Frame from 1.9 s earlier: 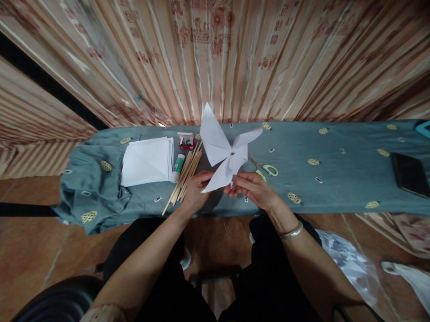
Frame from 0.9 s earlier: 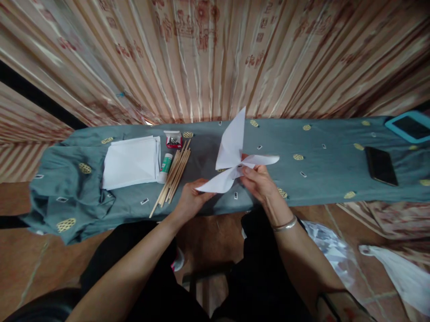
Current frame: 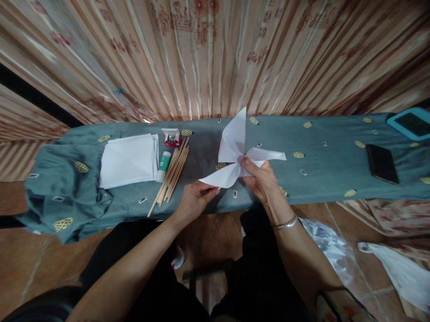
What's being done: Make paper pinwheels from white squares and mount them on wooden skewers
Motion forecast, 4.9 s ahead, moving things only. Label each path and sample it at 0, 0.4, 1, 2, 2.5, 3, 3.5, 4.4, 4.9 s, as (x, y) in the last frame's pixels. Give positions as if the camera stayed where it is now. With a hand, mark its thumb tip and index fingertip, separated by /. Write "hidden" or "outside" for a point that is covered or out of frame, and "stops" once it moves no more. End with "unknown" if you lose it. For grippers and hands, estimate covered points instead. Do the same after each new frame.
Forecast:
white paper pinwheel: (239, 158) (239, 158) (240, 157) (228, 148) (227, 148) (225, 144) (237, 144) (208, 158) (203, 163)
wooden skewer: hidden hidden hidden (216, 171) (216, 169) (215, 167) (212, 161) (198, 169) (196, 182)
left hand: (220, 190)/(220, 197) (219, 190)/(220, 188) (218, 192)/(215, 203) (213, 181)/(214, 179) (213, 181)/(215, 178) (212, 181)/(213, 180) (210, 179)/(211, 175) (204, 178)/(201, 171) (201, 184)/(199, 170)
right hand: (242, 160)/(238, 154) (242, 159)/(243, 156) (244, 158)/(244, 156) (228, 168)/(227, 164) (222, 175)/(222, 168) (219, 175)/(218, 169) (220, 178)/(217, 169) (225, 178)/(226, 170) (225, 177)/(226, 172)

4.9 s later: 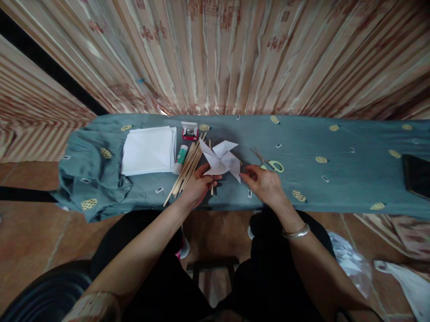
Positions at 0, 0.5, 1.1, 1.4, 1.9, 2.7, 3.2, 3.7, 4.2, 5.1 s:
wooden skewer: (212, 177) (211, 180) (212, 180) (212, 178) (213, 172) (214, 159) (212, 163) (212, 161) (213, 140) (211, 138)
left hand: (217, 179)/(215, 165) (218, 180)/(213, 163) (222, 175)/(219, 164) (222, 175)/(220, 167) (221, 173)/(221, 160) (219, 171)/(221, 157) (218, 173)/(222, 159) (217, 171)/(221, 163) (218, 167)/(217, 165) (219, 169)/(219, 158)
right hand: (241, 174)/(242, 170) (226, 157)/(221, 157) (226, 164)/(216, 161) (225, 164)/(216, 161) (226, 158)/(221, 155) (225, 160)/(219, 156) (224, 160)/(219, 157) (226, 160)/(221, 157) (225, 166)/(219, 163) (235, 163)/(230, 164)

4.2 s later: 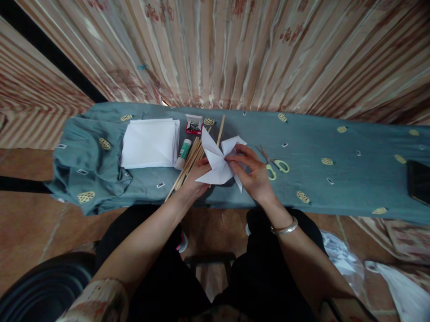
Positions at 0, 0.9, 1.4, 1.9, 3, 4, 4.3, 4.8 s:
white paper pinwheel: (222, 159) (225, 163) (230, 173) (227, 175) (293, 192) (314, 189) (313, 188) (291, 174)
wooden skewer: (220, 135) (218, 133) (224, 136) (229, 139) (269, 165) hidden hidden hidden
right hand: (231, 163)/(225, 160) (242, 161)/(235, 161) (235, 172)/(235, 165) (231, 177)/(233, 171) (307, 203)/(299, 188) (331, 202)/(321, 184) (327, 203)/(320, 185) (300, 183)/(301, 180)

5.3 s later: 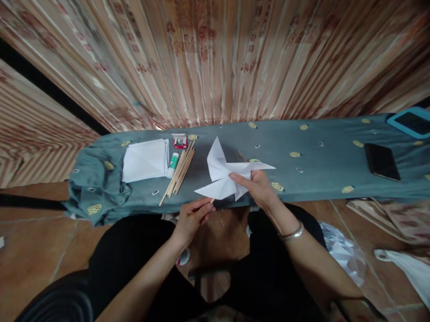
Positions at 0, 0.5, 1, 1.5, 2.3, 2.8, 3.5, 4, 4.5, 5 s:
white paper pinwheel: (227, 175) (215, 188) (211, 190) (215, 205) (220, 203) (221, 198) (221, 197) (221, 196) (221, 195) (220, 189)
wooden skewer: (212, 201) (206, 213) (204, 215) (206, 200) (214, 196) (209, 223) (208, 227) stops
left hand: (216, 204)/(215, 200) (209, 215)/(209, 210) (206, 214)/(208, 215) (205, 210)/(208, 218) (208, 214)/(208, 231) (209, 214)/(210, 231) (212, 216)/(207, 234) (209, 215)/(212, 231) (209, 216)/(210, 233) (209, 216)/(215, 228)
right hand: (229, 175)/(229, 173) (213, 188)/(217, 187) (212, 191)/(214, 190) (219, 211)/(214, 204) (225, 203)/(216, 195) (227, 200)/(221, 192) (226, 198)/(222, 190) (224, 198)/(222, 189) (224, 197)/(222, 190) (226, 192)/(227, 189)

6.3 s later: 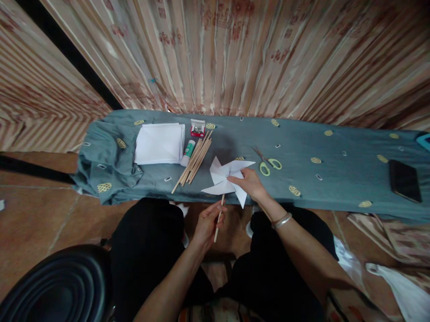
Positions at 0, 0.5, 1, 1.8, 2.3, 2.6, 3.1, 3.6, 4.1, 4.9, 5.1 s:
wooden skewer: (220, 213) (222, 212) (224, 211) (224, 210) stops
right hand: (227, 178)/(229, 176) (228, 177)/(232, 173) (230, 177)/(239, 170) (232, 172)/(248, 148) (226, 177)/(237, 150) stops

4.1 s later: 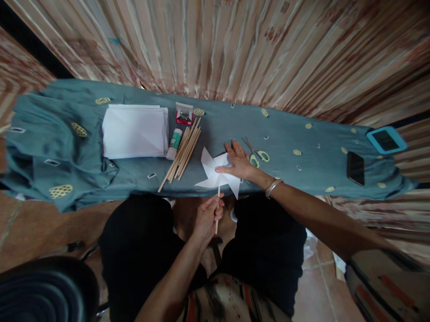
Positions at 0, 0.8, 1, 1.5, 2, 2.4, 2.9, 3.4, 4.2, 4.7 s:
white paper pinwheel: (218, 171) (219, 171) (219, 172) (218, 172) (219, 172) (219, 172) (221, 169) (226, 157) (241, 128) (244, 124)
wooden skewer: (218, 201) (217, 203) (217, 203) (217, 202) (218, 202) (218, 202) (218, 201) (222, 204) (229, 168) (229, 164)
left hand: (222, 198)/(223, 196) (223, 198)/(223, 195) (223, 198)/(223, 195) (222, 197)/(223, 195) (223, 198)/(223, 195) (223, 198)/(223, 194) (223, 197)/(223, 193) (229, 191)/(226, 190) (236, 157)/(235, 153) (234, 154)/(233, 156)
right hand: (214, 171)/(225, 145) (217, 170)/(226, 143) (217, 172)/(225, 143) (217, 172)/(226, 143) (217, 173)/(226, 144) (216, 173)/(225, 143) (221, 158)/(229, 140) (250, 146)/(238, 139) (256, 144)/(249, 146) (249, 151)/(238, 156)

